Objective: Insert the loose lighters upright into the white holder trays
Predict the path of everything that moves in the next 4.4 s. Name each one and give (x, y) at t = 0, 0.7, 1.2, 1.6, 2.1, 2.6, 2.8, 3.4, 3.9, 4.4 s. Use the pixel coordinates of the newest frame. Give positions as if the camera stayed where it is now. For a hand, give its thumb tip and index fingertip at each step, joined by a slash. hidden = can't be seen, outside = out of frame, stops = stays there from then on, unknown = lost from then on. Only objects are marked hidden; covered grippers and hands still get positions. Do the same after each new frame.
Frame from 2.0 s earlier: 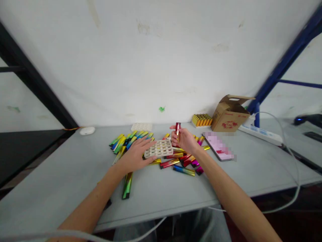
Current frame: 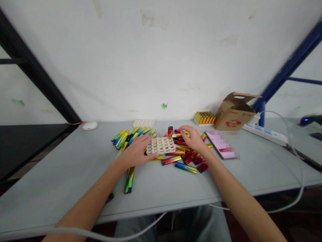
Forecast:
right hand: (180, 132)/(176, 132) (183, 124)/(180, 126) (180, 126)/(180, 126) (185, 122)/(180, 129) (190, 121)/(189, 136) (190, 122)/(189, 136) (190, 121)/(191, 137) (187, 122)/(187, 134) (184, 125)/(184, 133) (182, 127)/(183, 134)

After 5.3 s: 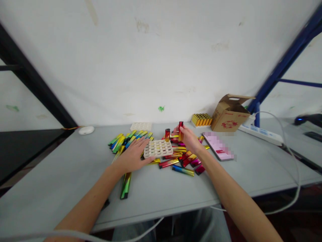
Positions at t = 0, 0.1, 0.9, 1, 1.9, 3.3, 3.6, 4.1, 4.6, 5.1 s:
red and gold lighter: (181, 131) (179, 129) (163, 136) stops
red and gold lighter: hidden hidden hidden hidden hidden (188, 128) (185, 131) (187, 134) (186, 134) (184, 134)
right hand: (178, 127)/(177, 129) (178, 127)/(177, 127) (162, 137)/(164, 134) (163, 137)/(164, 134) (167, 140)/(162, 130) (182, 126)/(184, 127) (179, 128)/(177, 129) (190, 121)/(191, 138) (187, 127)/(190, 139) (183, 127)/(185, 136)

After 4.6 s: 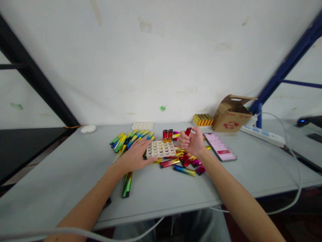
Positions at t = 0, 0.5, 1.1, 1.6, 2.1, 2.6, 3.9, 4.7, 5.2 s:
red and gold lighter: (187, 134) (185, 134) (183, 135) (182, 135) (182, 134) (181, 129) (158, 136) stops
right hand: (189, 128)/(191, 139) (185, 127)/(186, 136) (182, 128)/(184, 138) (184, 125)/(181, 137) (179, 133)/(173, 130) (180, 128)/(177, 125) (159, 136)/(159, 131) (186, 130)/(183, 128) (176, 147)/(176, 146)

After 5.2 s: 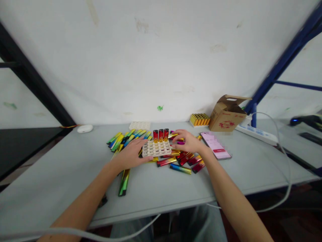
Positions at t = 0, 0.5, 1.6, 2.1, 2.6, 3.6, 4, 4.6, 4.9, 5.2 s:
red and gold lighter: (179, 147) (175, 145) (181, 126) (180, 131) (183, 132) (183, 133) (181, 134) (181, 132) (180, 133) (175, 136)
right hand: (173, 146)/(173, 145) (173, 142)/(174, 144) (180, 126)/(179, 127) (177, 130)/(175, 130) (184, 123)/(185, 135) (181, 127)/(183, 135) (180, 126)/(182, 136) (180, 129)/(171, 127) (178, 130)/(169, 128) (174, 135)/(170, 133)

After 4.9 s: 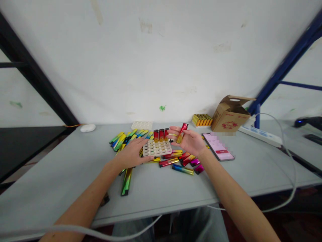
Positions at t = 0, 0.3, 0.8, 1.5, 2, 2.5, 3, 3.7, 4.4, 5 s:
red and gold lighter: (182, 133) (178, 136) (175, 133) (150, 138) stops
red and gold lighter: (172, 155) (172, 155) (172, 155) (172, 155) (172, 155) (172, 155) (171, 156) (172, 156) (172, 155) (173, 145)
right hand: (180, 131)/(172, 129) (176, 135)/(172, 133) (173, 133)/(176, 124) (148, 139)/(148, 135) (154, 136)/(152, 133) (179, 128)/(179, 122) (172, 159)/(174, 154) (171, 158)/(173, 158) (173, 157)/(171, 158) (171, 143)/(171, 146)

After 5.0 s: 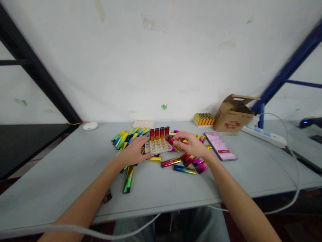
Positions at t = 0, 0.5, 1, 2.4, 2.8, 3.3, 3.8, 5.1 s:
red and gold lighter: (174, 144) (181, 133) (186, 133) (183, 135) (183, 136) (182, 135) (180, 134) (163, 135)
right hand: (173, 142)/(172, 144) (178, 129)/(179, 130) (189, 122)/(188, 137) (180, 127)/(182, 138) (181, 127)/(182, 138) (184, 127)/(181, 137) (182, 127)/(177, 132) (162, 135)/(161, 131)

